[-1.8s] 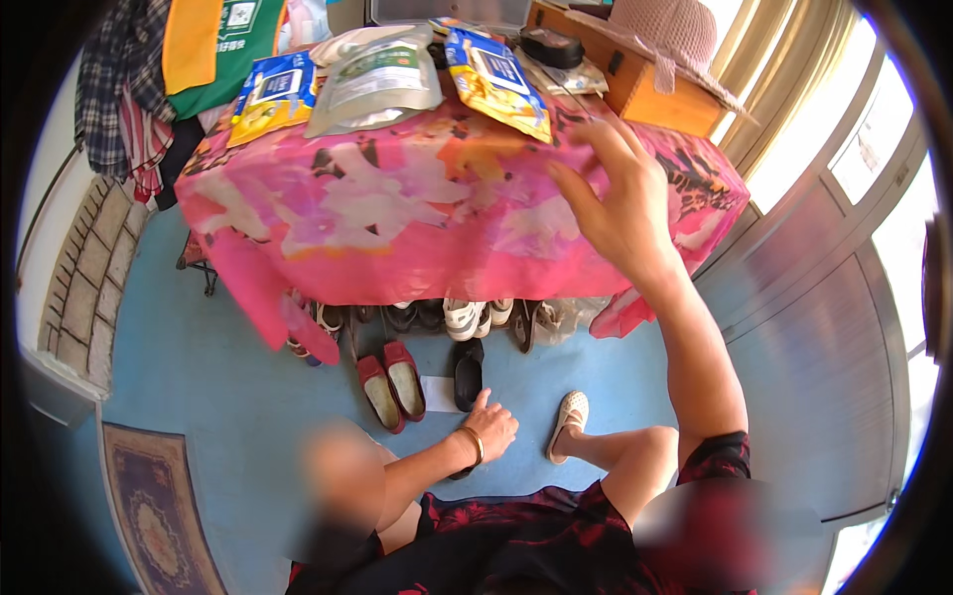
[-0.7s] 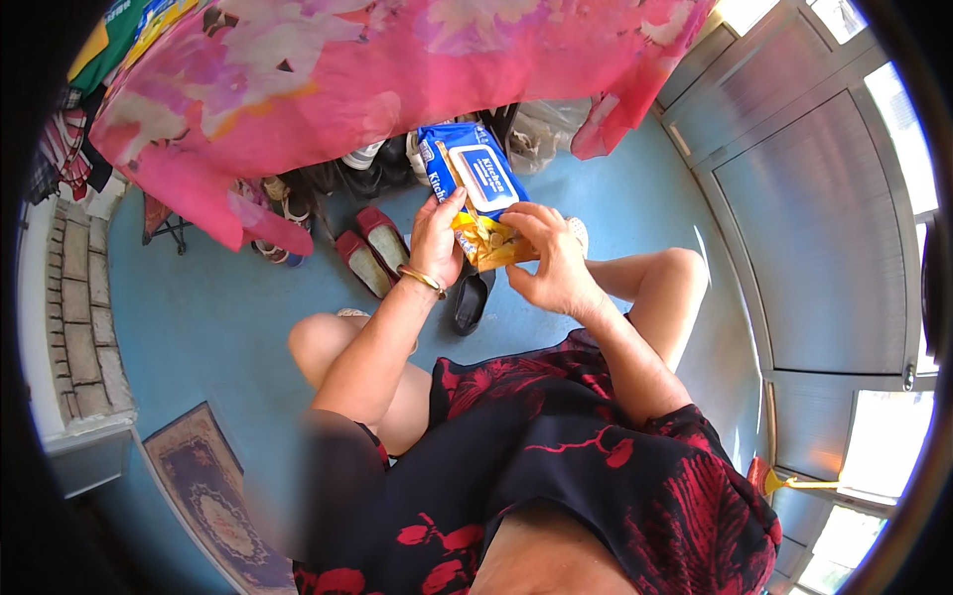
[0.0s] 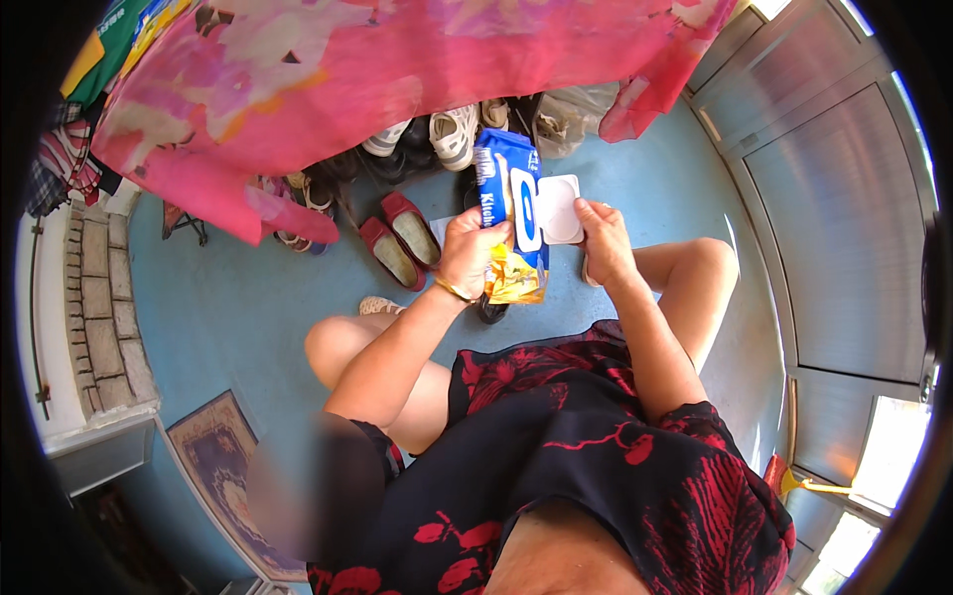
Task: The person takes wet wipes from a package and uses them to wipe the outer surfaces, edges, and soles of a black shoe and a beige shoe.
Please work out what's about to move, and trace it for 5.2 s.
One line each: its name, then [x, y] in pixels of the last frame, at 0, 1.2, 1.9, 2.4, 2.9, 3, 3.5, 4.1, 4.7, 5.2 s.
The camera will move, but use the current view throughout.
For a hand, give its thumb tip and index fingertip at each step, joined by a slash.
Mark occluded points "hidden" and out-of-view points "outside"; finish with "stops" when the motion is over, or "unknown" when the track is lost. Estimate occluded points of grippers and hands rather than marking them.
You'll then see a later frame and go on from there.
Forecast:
blue and yellow wet wipes pack: [512, 217] [529, 239] [535, 241] [530, 237] [526, 234] [529, 236] [513, 219] [510, 241] [482, 214] outside
white wet wipe: hidden hidden [558, 240] [547, 237] [551, 232] [560, 236] [582, 285] [550, 292] [597, 279] [601, 230]
left hand: [510, 225]/[517, 214] [526, 246]/[534, 233] [523, 243]/[534, 230] [519, 237]/[527, 225] [507, 221]/[519, 222] [506, 220]/[515, 222] [486, 206]/[499, 200] [511, 245]/[515, 224] [479, 202]/[477, 185] unknown
right hand: [576, 199]/[559, 206] [551, 238]/[552, 235] [572, 251]/[574, 252] [549, 239]/[556, 239] [573, 244]/[568, 246] [592, 249]/[585, 251] [589, 255]/[582, 243] [512, 247]/[525, 222] [566, 236]/[571, 236] [610, 184]/[600, 189]

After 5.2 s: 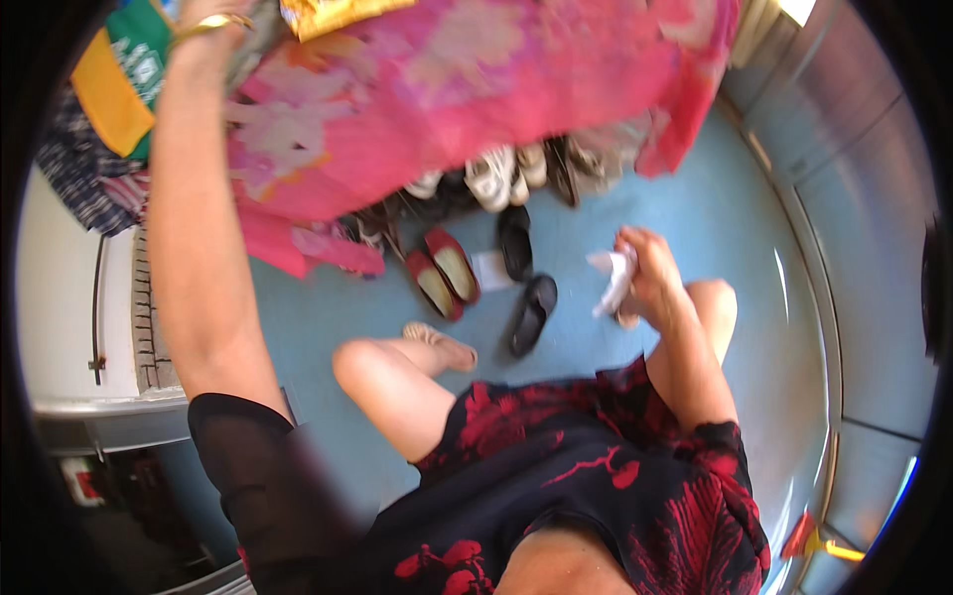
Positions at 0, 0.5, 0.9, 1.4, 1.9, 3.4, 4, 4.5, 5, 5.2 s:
white wet wipe: [612, 278] [623, 254] [618, 260] [588, 233] [478, 199] [494, 296] [487, 331] [486, 320] [531, 285] [492, 315]
black leather shoe: [532, 315] [537, 311] [538, 311] [542, 252] [435, 273] [473, 313] [474, 322] [465, 321] [486, 310] [478, 312]
left hand: outside [542, 320]/[537, 329] [524, 302]/[533, 309] [533, 266]/[550, 252] [414, 257]/[514, 209] [525, 335]/[529, 328] [528, 343]/[532, 335] [520, 332]/[521, 321] [533, 329]/[546, 308] [529, 321]/[536, 302]
right hand: [623, 231]/[614, 236] [650, 252]/[645, 243] [646, 261]/[640, 249] [606, 247]/[615, 214] [471, 301]/[482, 220] [513, 306]/[493, 299] [504, 326]/[495, 324] [504, 317]/[499, 312] [535, 291]/[536, 291] [513, 315]/[509, 309]

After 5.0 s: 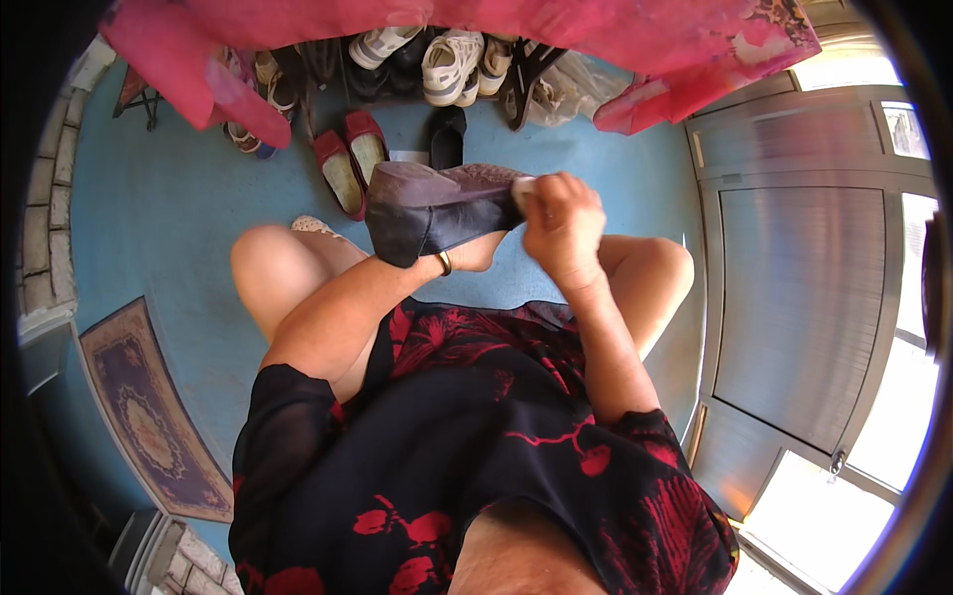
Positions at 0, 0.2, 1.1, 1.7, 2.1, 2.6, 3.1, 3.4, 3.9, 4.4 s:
white wet wipe: [524, 190] [468, 215] [580, 202] [560, 185] [542, 190] [572, 131] [588, 129] [591, 134] [567, 141] [536, 133]
black leather shoe: [444, 208] [450, 208] [468, 212] [516, 183] [538, 172] [527, 174] [527, 167] [518, 157] [518, 162] [522, 197]
left hand: [490, 242]/[507, 222] [502, 232]/[514, 212] [510, 233]/[530, 202] [544, 247]/[572, 175] [483, 133]/[568, 158] [477, 131]/[552, 160] [429, 117]/[536, 147] [409, 103]/[531, 126] [412, 114]/[535, 136] [428, 122]/[549, 137]
right hand: [524, 199]/[529, 199] [495, 221]/[495, 213] [594, 199]/[595, 195] [561, 197]/[563, 187] [527, 204]/[534, 189] [540, 156]/[549, 159] [560, 148]/[568, 148] [561, 156]/[576, 156] [547, 165]/[565, 154] [539, 168]/[544, 142]

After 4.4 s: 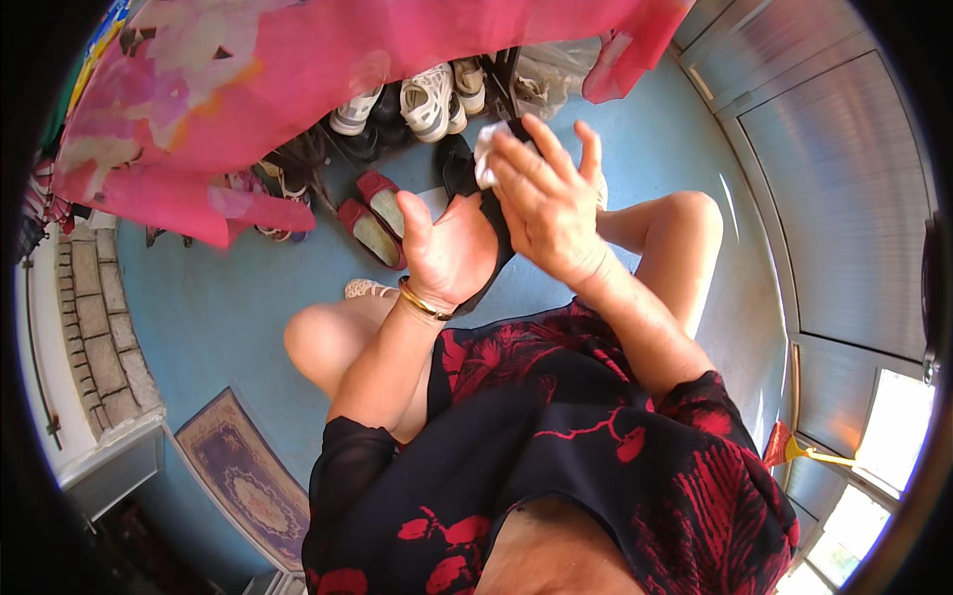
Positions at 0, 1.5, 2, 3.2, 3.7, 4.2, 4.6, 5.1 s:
white wet wipe: [488, 153] [499, 179] [502, 260] [500, 254] [510, 216] [508, 269] [500, 276] [531, 292]
black leather shoe: [493, 220] [462, 178] [441, 184] [458, 161] [473, 171] [471, 165] [465, 164] [457, 197]
left hand: [378, 194]/[503, 151] [344, 177]/[470, 130] [314, 167]/[416, 101] [481, 168]/[484, 191] [496, 180]/[501, 205] [501, 182]/[500, 213] [493, 180]/[492, 208] [425, 156]/[433, 174]
right hand: [507, 183]/[499, 158] [488, 193]/[491, 188] [509, 244]/[495, 238] [506, 239]/[516, 242] [510, 199]/[521, 205] [514, 244]/[520, 246] [512, 249]/[518, 254] [546, 275]/[549, 282]

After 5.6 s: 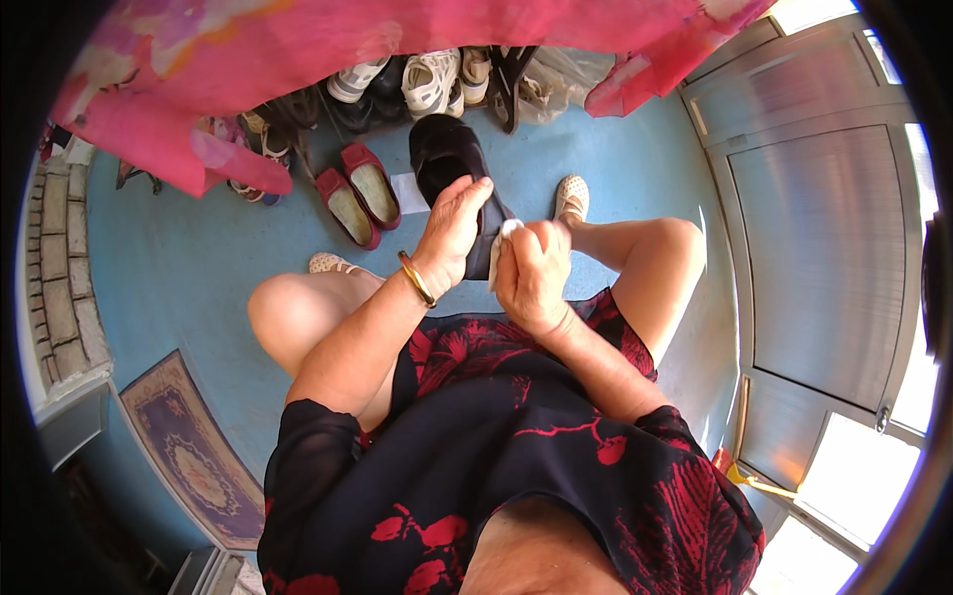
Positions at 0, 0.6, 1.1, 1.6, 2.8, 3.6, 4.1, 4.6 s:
white wet wipe: [502, 250] [502, 198] [538, 213] [516, 197] [512, 207] [507, 191] [559, 191] [511, 214]
black leather shoe: [468, 193] [452, 183] [468, 188] [467, 198] [468, 190] [494, 207] [505, 209] [478, 173]
left hand: [487, 176]/[489, 189] [473, 169]/[472, 191] [439, 144]/[470, 151] [493, 176]/[515, 180] [483, 162]/[521, 187] [523, 200]/[519, 240] [476, 160]/[522, 172] [437, 141]/[481, 136]
right hand: [511, 235]/[512, 234] [509, 199]/[514, 205] [564, 206]/[549, 202] [520, 195]/[527, 189] [524, 205]/[524, 201] [501, 180]/[503, 176] [567, 182]/[571, 180] [529, 211]/[533, 209]

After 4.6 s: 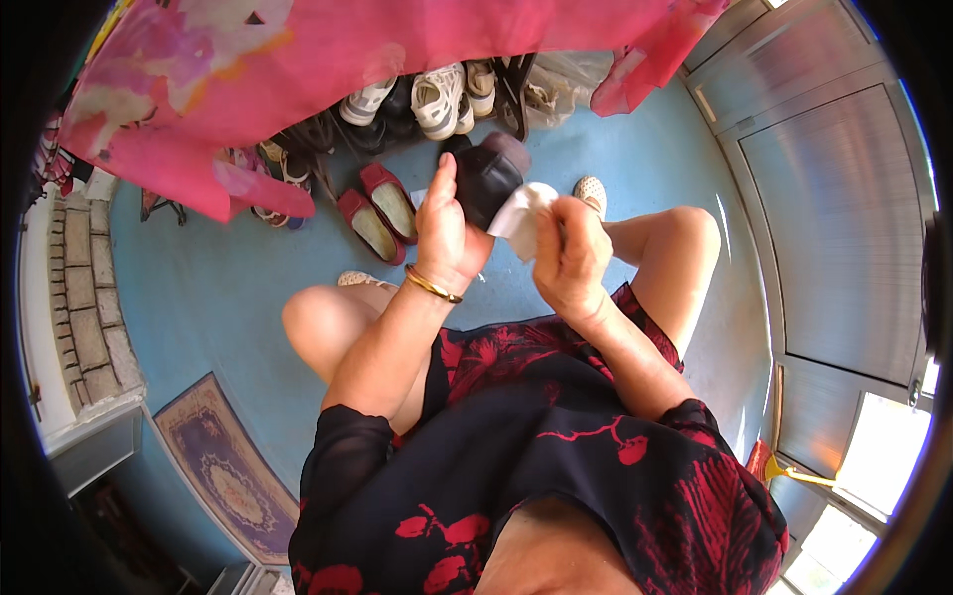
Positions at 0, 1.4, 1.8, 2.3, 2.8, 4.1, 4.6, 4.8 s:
white wet wipe: [523, 217] [523, 181] [460, 181] [507, 193] [503, 219] [568, 245] [530, 219] [536, 208]
black leather shoe: [488, 181] [484, 181] [491, 171] [469, 198] [476, 201] [509, 237] [494, 227] [517, 238]
left hand: [447, 154]/[487, 145] [519, 198]/[516, 150] [485, 175]/[517, 162] [480, 189]/[508, 172] [508, 214]/[522, 186] [536, 251]/[546, 217] [528, 252]/[532, 221] [538, 268]/[543, 232]
right hand: [539, 213]/[543, 210] [531, 163]/[531, 143] [481, 171]/[492, 120] [514, 189]/[528, 153] [523, 193]/[529, 167] [555, 222]/[540, 184] [535, 189]/[527, 182] [530, 186]/[531, 194]

